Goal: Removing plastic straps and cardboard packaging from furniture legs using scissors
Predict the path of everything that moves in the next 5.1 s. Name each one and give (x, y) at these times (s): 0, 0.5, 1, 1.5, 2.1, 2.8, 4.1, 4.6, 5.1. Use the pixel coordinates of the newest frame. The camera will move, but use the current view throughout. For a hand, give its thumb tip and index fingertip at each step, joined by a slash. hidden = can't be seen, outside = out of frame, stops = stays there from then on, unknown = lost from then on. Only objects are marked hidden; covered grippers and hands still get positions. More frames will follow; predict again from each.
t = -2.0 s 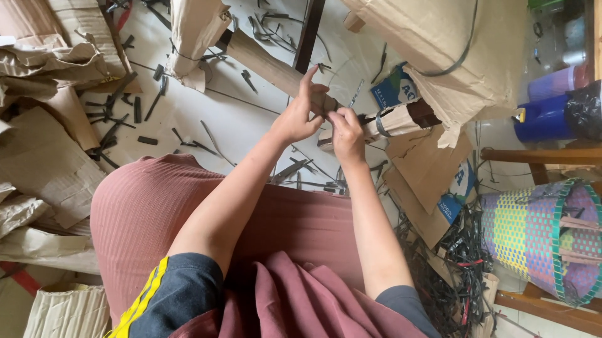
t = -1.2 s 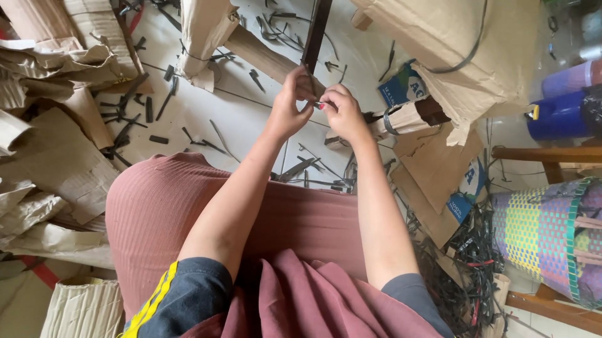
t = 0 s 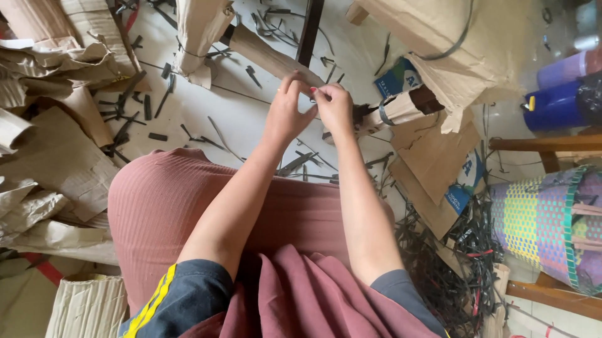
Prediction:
black plastic tie strap: (315, 91) (313, 89) (322, 96) (324, 100) (324, 99) (322, 98) (320, 111) (322, 103) (322, 100)
left hand: (316, 106)/(308, 94) (300, 90)/(304, 93) (293, 100)/(302, 108) (301, 132)/(307, 128) (319, 102)/(319, 110) (320, 111)/(315, 119) (315, 107)/(315, 103) (319, 107)/(316, 106) (319, 108)/(316, 108)
right hand: (314, 91)/(314, 95) (327, 97)/(328, 93) (348, 97)/(347, 93) (340, 100)/(334, 96) (339, 102)/(335, 100) (350, 84)/(346, 83) (322, 122)/(322, 119) (317, 117)/(317, 115) (322, 111)/(323, 111)

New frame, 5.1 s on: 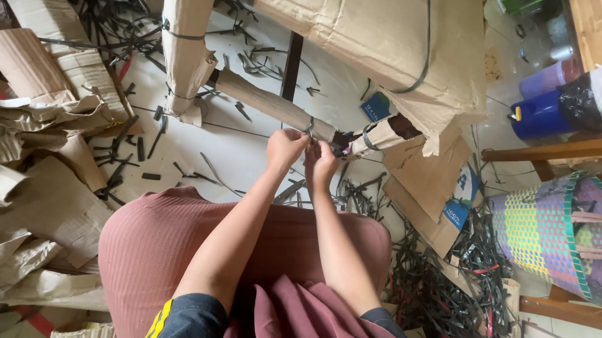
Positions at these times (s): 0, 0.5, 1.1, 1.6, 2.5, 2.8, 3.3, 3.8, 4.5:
black-handled scissors: (289, 192) (289, 192) (289, 192) (289, 192) (289, 192) (289, 192) (289, 192) (285, 179) (303, 180)
left hand: (307, 140)/(305, 139) (305, 138)/(305, 139) (308, 139)/(307, 136) (299, 122)/(303, 126) (286, 100)/(289, 103) (303, 140)/(295, 137) (297, 147)/(301, 151) (302, 144)/(300, 153) (299, 137)/(303, 141)
right hand: (311, 142)/(312, 142) (314, 137)/(314, 134) (314, 141)/(320, 130) (319, 144)/(319, 141) (323, 145)/(325, 152) (300, 156)/(299, 164) (291, 204)/(302, 203) (264, 193)/(277, 198) (304, 192)/(311, 186)

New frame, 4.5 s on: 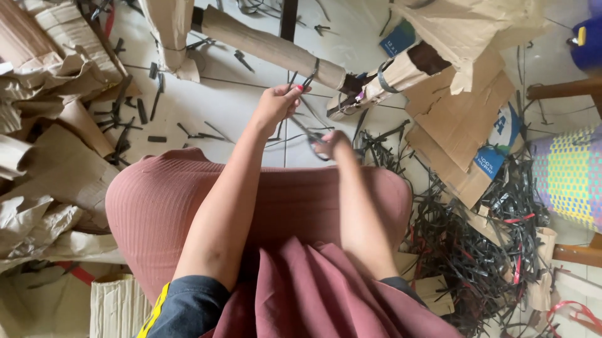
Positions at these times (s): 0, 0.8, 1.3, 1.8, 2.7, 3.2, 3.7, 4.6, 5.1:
black-handled scissors: (311, 136) (328, 111) (326, 128) (318, 150) (415, 143) (430, 127) (424, 129) (314, 149) (302, 143)
long black plastic strap: hidden hidden hidden hidden (399, 130) (399, 130) (345, 132) (227, 88) (226, 98)
left hand: (302, 88)/(307, 93) (299, 93)/(303, 102) (291, 112)/(298, 120) (278, 120)/(286, 116) (293, 148)/(298, 142) (349, 163)/(358, 145) (323, 144)/(328, 140) (271, 78)/(266, 79) (270, 75)/(270, 81)
right hand: (314, 149)/(322, 142) (351, 116)/(328, 141) (324, 143)/(328, 156) (310, 163)/(319, 159) (390, 153)/(389, 144) (398, 145)/(399, 142) (390, 139)/(391, 131) (302, 190)/(299, 175) (300, 174)/(293, 170)

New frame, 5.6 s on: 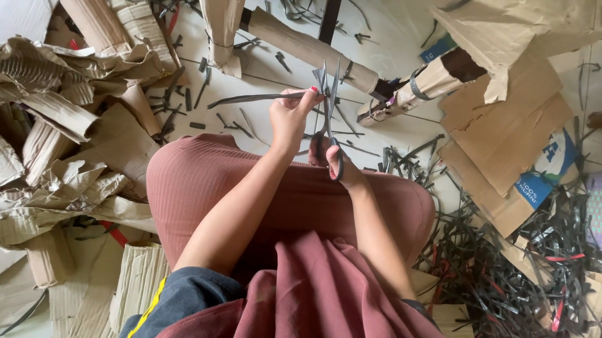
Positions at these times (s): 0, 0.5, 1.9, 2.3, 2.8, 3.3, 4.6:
black-handled scissors: (328, 122) (331, 120) (333, 123) (328, 129) (328, 127) (346, 131) (341, 139)
long black plastic strap: (273, 96) (276, 97) (276, 95) (266, 99) (263, 95) (281, 104) (343, 65)
left hand: (315, 88)/(312, 92) (318, 88)/(315, 93) (321, 89)/(317, 93) (326, 93)/(321, 93) (316, 87)/(320, 92) (327, 96)/(327, 88) (333, 111)/(318, 82)
right hand: (317, 131)/(312, 162) (322, 135)/(308, 150) (335, 139)/(313, 153) (325, 145)/(326, 163) (324, 150)/(328, 170) (344, 146)/(344, 173) (355, 155)/(334, 175)

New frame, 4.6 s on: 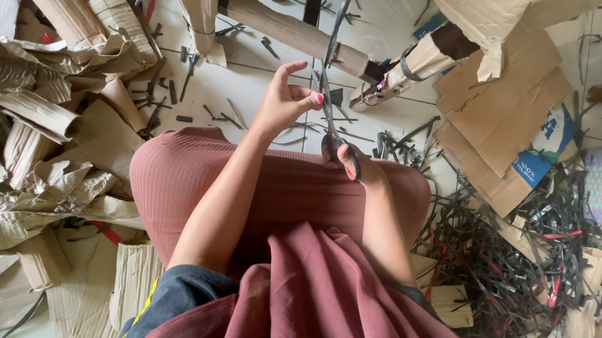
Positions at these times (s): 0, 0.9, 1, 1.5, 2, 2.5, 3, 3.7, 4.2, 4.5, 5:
long black plastic strap: (331, 47) (306, 46) (306, 46) (304, 48) (313, 43) (283, 33) (307, 34) (260, 34) (279, 36) (280, 37) (251, 37)
left hand: (322, 97)/(306, 67) (315, 87)/(303, 74) (316, 88)/(307, 75) (319, 88)/(317, 83) (320, 89)/(317, 84) (317, 86)/(314, 83) (320, 90)/(317, 86) (312, 85)/(310, 82) (314, 88)/(309, 84) (311, 87)/(307, 83) (307, 78)/(303, 77)
right hand: (346, 143)/(327, 164) (335, 138)/(326, 160) (331, 138)/(323, 161) (329, 141)/(323, 161) (326, 136)/(322, 160) (335, 137)/(321, 158) (340, 137)/(325, 158) (353, 146)/(315, 161) (345, 143)/(326, 158) (341, 138)/(328, 161) (318, 132)/(316, 169)

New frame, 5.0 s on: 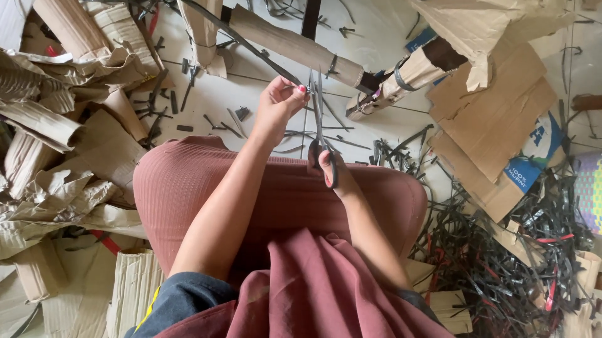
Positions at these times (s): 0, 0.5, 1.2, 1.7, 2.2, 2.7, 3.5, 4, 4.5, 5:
black-handled scissors: (319, 131) (319, 131) (322, 126) (322, 126) (322, 128) (319, 142) (285, 146) stops
long black plastic strap: (250, 48) (248, 48) (274, 43) (270, 45) (292, 44) (278, 39) (328, 86) (326, 93) (317, 103) (330, 125)
left hand: (304, 87)/(300, 86) (306, 85)/(302, 86) (313, 88)/(306, 85) (312, 89)/(306, 87) (312, 92)/(306, 89) (306, 83)/(300, 76) (332, 141)/(332, 134) (328, 102)/(324, 90) (312, 86)/(312, 81) (331, 112)/(334, 109)
right hand: (315, 138)/(314, 174) (321, 150)/(306, 166) (323, 145)/(321, 167) (320, 143)/(319, 164) (326, 142)/(313, 162) (312, 160)/(321, 165) (330, 118)/(330, 120) (328, 125)/(327, 128) (323, 130)/(323, 132) (334, 121)/(337, 118)

